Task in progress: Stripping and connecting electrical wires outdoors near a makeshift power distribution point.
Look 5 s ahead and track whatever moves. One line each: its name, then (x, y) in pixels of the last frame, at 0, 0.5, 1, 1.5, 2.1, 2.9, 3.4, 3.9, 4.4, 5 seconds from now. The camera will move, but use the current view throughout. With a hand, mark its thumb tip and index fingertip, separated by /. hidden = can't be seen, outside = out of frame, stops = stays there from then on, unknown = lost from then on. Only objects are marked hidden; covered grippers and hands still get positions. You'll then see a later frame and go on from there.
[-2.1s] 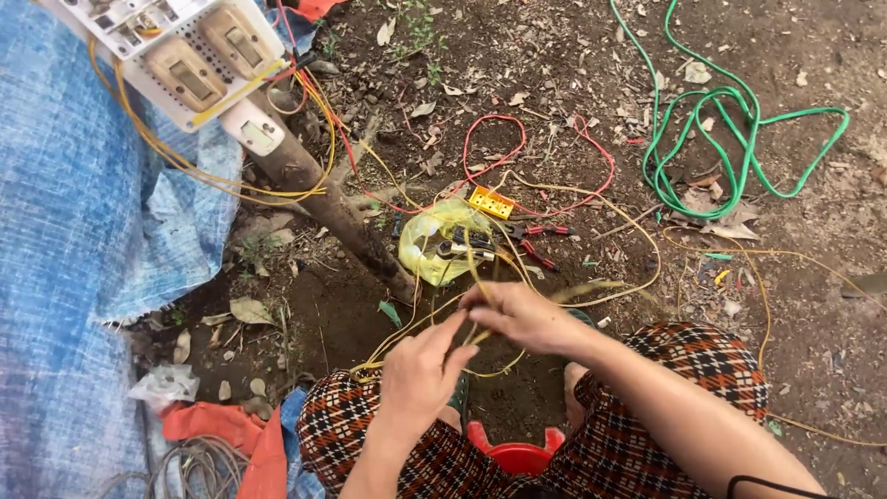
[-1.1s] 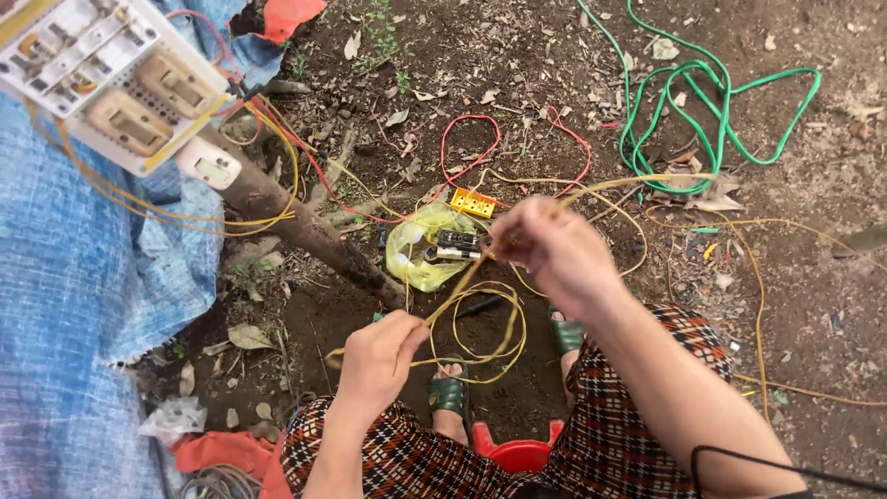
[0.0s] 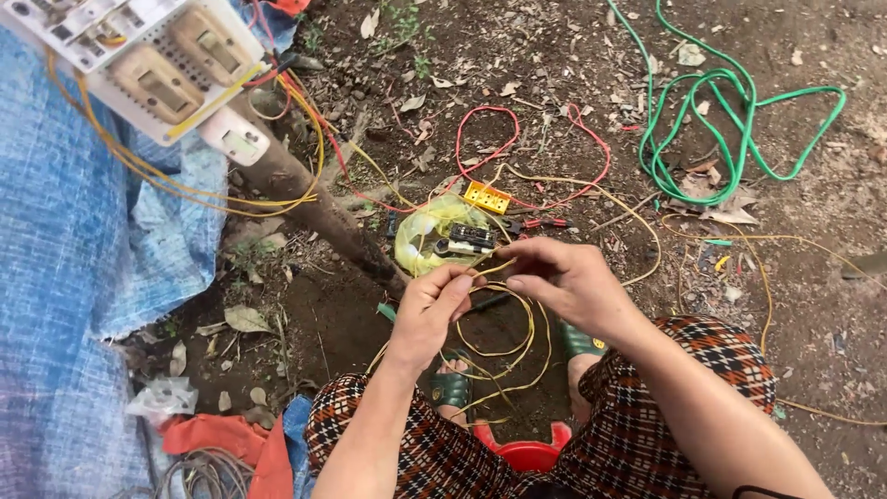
yellow wire: (491, 272) (494, 274) (503, 277) (467, 290) (439, 285) (441, 272) (448, 260) (468, 300) (462, 266) (486, 258)
orange lighter: (503, 250) (503, 250) (503, 250) (503, 250) hidden hidden hidden (535, 208) (536, 247) (537, 284)
black and white knife switch: (470, 240) (470, 240) (470, 240) (470, 240) (454, 241) (444, 236) stops
left hand: (469, 276)/(488, 277) (480, 284)/(494, 289) (490, 290)/(500, 296) (443, 303)/(455, 303) (416, 287)/(426, 290) (420, 277)/(426, 277) (423, 268)/(432, 268) (433, 268)/(442, 269) (444, 276)/(454, 276) (472, 266)/(480, 268)
right hand: (506, 287)/(498, 253) (513, 264)/(508, 259) (525, 258)/(521, 264) (502, 236)/(499, 234) (491, 272)/(484, 257) (521, 248)/(523, 248) (758, 238)/(758, 228) (519, 208)/(553, 204) (854, 159)/outside (528, 244)/(509, 267)

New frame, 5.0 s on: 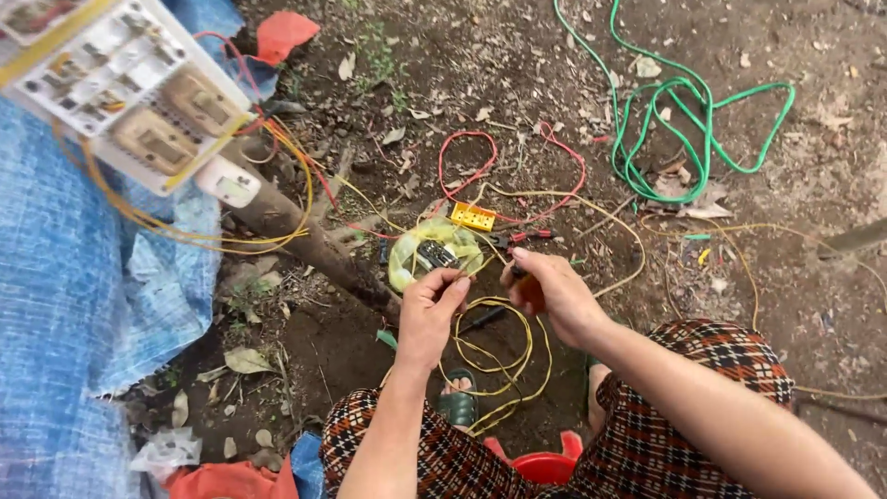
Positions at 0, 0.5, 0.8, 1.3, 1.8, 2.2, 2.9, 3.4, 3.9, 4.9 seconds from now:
yellow wire: (478, 269) (489, 261) (495, 263) (491, 272) (490, 276) (492, 280) (490, 284) (488, 268) (488, 272) (488, 283)
orange lighter: (528, 287) (529, 288) (529, 281) (519, 279) (520, 280) (519, 277) stops
left hand: (466, 278)/(474, 279) (473, 268)/(483, 277) (481, 268)/(485, 272) (475, 273)/(480, 278) (477, 274)/(481, 280) (475, 276)/(483, 285) (474, 277)/(482, 289) (470, 270)/(477, 283) (475, 271)/(480, 288) (476, 278)/(482, 289)
right hand: (516, 252)/(501, 275) (519, 265)/(513, 258) (525, 245)/(509, 253) (516, 255)/(504, 241) (515, 253)/(503, 238) (514, 251)/(504, 235) (510, 257)/(500, 239) (513, 251)/(503, 233) (512, 250)/(502, 234) (508, 253)/(496, 238)

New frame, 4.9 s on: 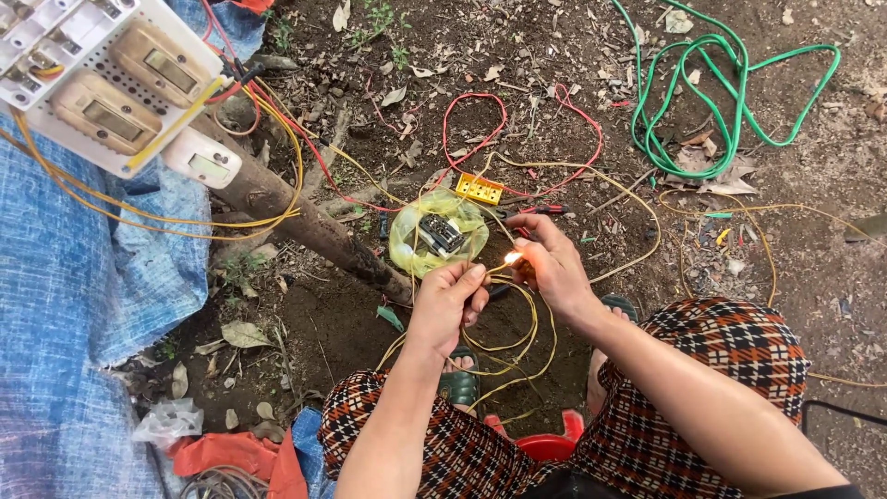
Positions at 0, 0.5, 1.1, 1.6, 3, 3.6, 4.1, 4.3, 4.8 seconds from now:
yellow wire: (496, 272) (488, 275) (464, 249) (459, 260) (489, 299) (476, 304) (465, 316) (459, 327) (467, 323)
orange lighter: (524, 268) (557, 276) (577, 281) hidden (554, 276) stops
red-handled pliers: (527, 213) (527, 213) (527, 213) (528, 225) (506, 334) (484, 347) (488, 348) (490, 350) (489, 360)
left hand: (483, 266)/(490, 278) (460, 266)/(468, 272) (431, 253)/(438, 252) (433, 240)/(439, 238) (476, 286)/(478, 283) (467, 302)/(470, 298) (468, 314)/(475, 325) (481, 334)/(484, 331) (488, 332)/(480, 337)
right hand: (520, 241)/(507, 223) (521, 223)/(529, 213) (533, 253)/(542, 247) (535, 246)/(540, 242) (522, 340)/(505, 298) (513, 354)/(487, 323) (519, 341)/(508, 336) (516, 347)/(508, 348) (503, 373)/(490, 366)

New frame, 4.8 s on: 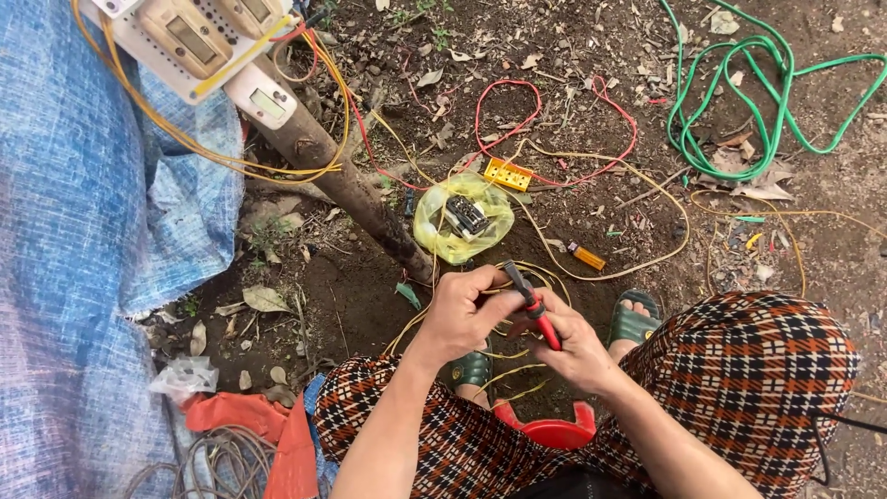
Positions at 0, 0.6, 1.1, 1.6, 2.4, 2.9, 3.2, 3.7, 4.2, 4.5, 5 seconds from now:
yellow wire: (499, 288) (488, 305) (493, 310) (496, 310) (492, 298) (493, 295) (496, 293) (492, 300) stops
left hand: (524, 292)/(514, 299) (494, 300)/(478, 320) (534, 310)/(501, 320) (533, 306)/(501, 325) (532, 306)/(484, 321) (527, 302)/(500, 310) (509, 281)/(500, 301) (496, 291)/(502, 303) (526, 303)/(489, 323) (525, 300)/(487, 320) (524, 299)/(478, 321)
right hand: (528, 345)/(515, 336) (547, 325)/(541, 314) (535, 327)/(530, 339) (535, 337)/(527, 342) (532, 352)/(516, 344) (534, 339)/(520, 343) (531, 350)/(517, 353) (529, 345)/(517, 345) (533, 356)/(523, 360) (532, 350)/(522, 351) (536, 354)/(514, 344)

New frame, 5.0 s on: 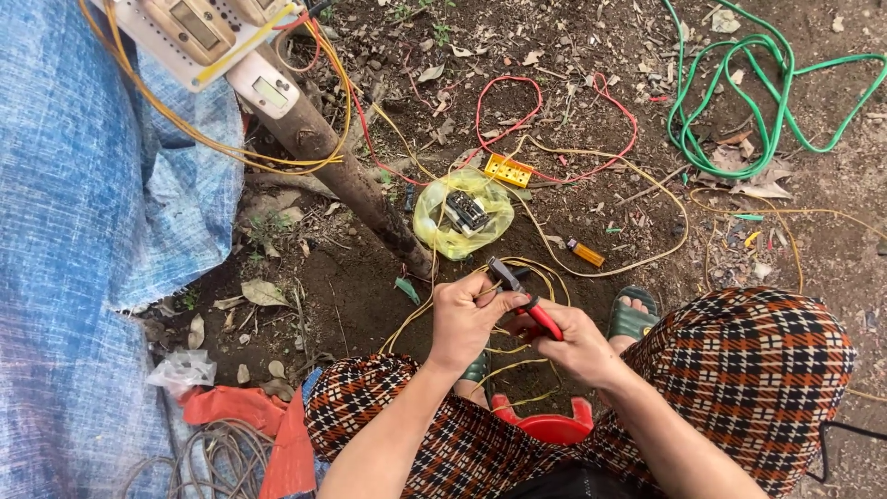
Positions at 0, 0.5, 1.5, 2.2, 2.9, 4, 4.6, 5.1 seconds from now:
left hand: (525, 293)/(478, 314) (525, 282)/(480, 302) (486, 275)/(498, 271) (491, 274)/(495, 270) (498, 302)/(504, 298) (504, 314)/(504, 317) (506, 280)/(506, 275) (498, 296)/(504, 297)
right hand: (535, 348)/(514, 339) (524, 342)/(507, 324) (534, 352)/(511, 308) (523, 341)/(511, 328) (524, 327)/(530, 328) (541, 321)/(539, 330) (518, 333)/(510, 312) (535, 333)/(536, 309)

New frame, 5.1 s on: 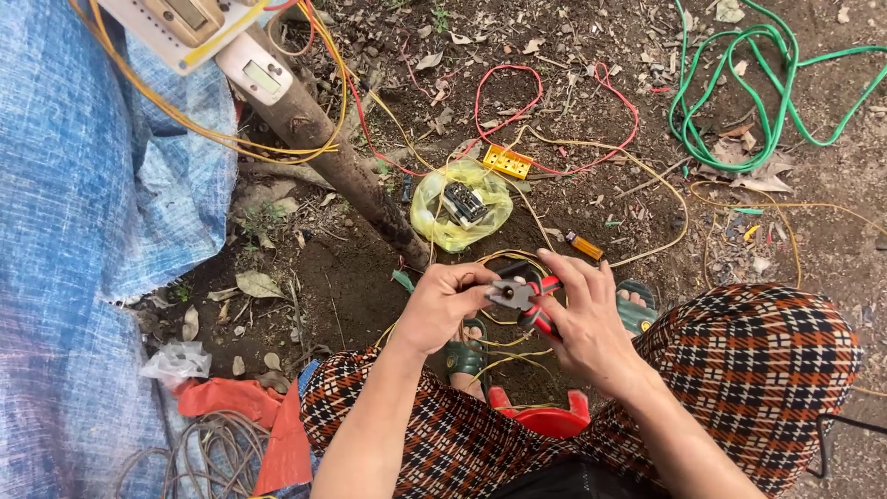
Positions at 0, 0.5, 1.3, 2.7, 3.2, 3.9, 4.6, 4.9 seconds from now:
yellow wire: (489, 288) (493, 309) (495, 291) (504, 243) (499, 250) (521, 246) (541, 243) (539, 265)
orange lighter: (585, 245) (585, 245) (585, 245) (585, 245) (578, 226) (580, 221) (574, 202) (576, 256)
red-handled pliers: (529, 298) (537, 313) (535, 299) (545, 264) (548, 296) stops
left hand: (500, 291)/(506, 292) (509, 313)/(512, 312) (528, 281)/(510, 292) (485, 255)/(499, 234) (490, 260)/(488, 254) (511, 235)/(511, 235) (529, 236)/(538, 228) (530, 252)/(535, 253)
right hand: (536, 327)/(537, 304) (543, 313)/(555, 319) (527, 330)/(517, 333) (541, 293)/(549, 272) (570, 265)/(582, 258) (581, 257)/(585, 246) (563, 224)/(556, 205) (575, 232)/(544, 250)

